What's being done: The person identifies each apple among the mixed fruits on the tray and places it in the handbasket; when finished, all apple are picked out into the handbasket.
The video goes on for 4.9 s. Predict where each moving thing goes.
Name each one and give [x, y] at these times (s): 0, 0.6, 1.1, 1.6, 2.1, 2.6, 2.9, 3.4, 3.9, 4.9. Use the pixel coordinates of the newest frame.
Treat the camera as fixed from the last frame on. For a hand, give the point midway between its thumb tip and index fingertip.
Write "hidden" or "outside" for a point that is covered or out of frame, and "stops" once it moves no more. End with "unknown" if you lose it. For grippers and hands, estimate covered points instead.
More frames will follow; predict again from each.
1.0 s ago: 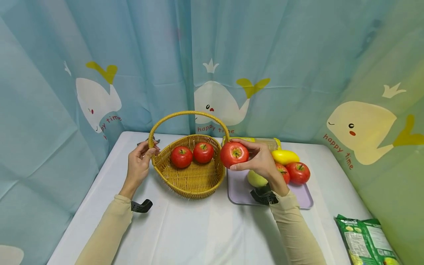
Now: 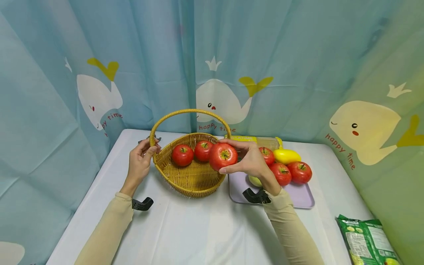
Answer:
red apple: [223, 157] [207, 158] [197, 159] [190, 158] [186, 160] [184, 164] [184, 166] [184, 170] [184, 174] [185, 177]
right hand: [228, 155] [212, 158] [201, 159] [195, 157] [191, 160] [190, 165] [189, 166] [189, 170] [189, 175] [192, 177]

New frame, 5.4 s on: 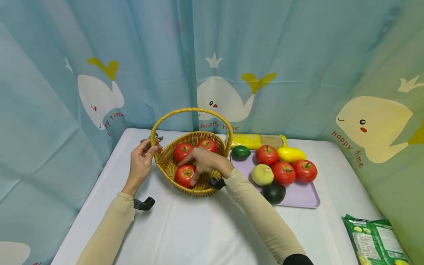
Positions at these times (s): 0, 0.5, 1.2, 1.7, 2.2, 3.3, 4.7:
right hand: [192, 176] [192, 175] [202, 172] [244, 171] [286, 173] [313, 168] [314, 171]

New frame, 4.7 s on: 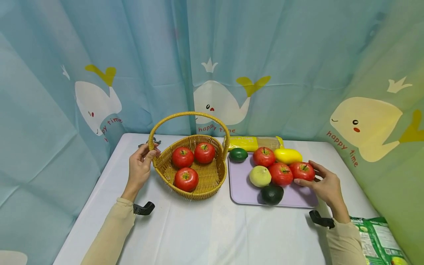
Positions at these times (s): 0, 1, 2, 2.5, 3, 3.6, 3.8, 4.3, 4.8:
red apple: [302, 172] [300, 164] [268, 165] [249, 164] [230, 165] [216, 167] [213, 169] [209, 169] [209, 171]
right hand: [310, 171] [311, 163] [279, 162] [260, 162] [242, 164] [226, 166] [222, 166] [217, 167] [216, 169]

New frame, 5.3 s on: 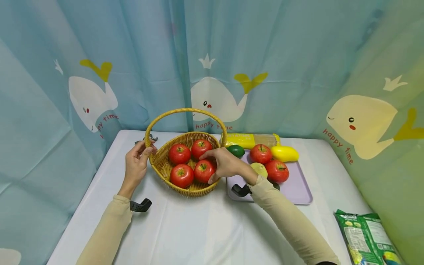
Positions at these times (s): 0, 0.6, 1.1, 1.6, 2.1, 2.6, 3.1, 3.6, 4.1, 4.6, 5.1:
right hand: [212, 171] [212, 173] [213, 173] [211, 174] [211, 170] [228, 168] [260, 165] [280, 165] [281, 171] stops

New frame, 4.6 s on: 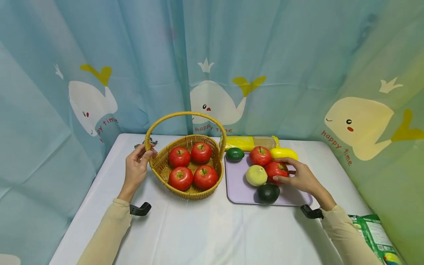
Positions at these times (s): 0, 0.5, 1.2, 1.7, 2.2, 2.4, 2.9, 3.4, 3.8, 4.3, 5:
red apple: [276, 173] [276, 173] [277, 172] [281, 172] [281, 172] [281, 171] [278, 167] [272, 160] [265, 157] [251, 156] [224, 159]
right hand: [283, 170] [281, 172] [286, 171] [288, 171] [290, 169] [290, 169] [287, 165] [281, 158] [274, 155] [260, 153] [233, 157]

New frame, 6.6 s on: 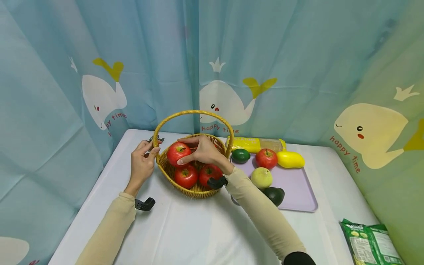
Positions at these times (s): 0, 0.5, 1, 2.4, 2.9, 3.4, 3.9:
red apple: [179, 154] [172, 157] [171, 159] [172, 163] stops
right hand: [186, 152] [178, 155] [176, 156] [212, 157] [262, 152] [274, 155] [272, 156]

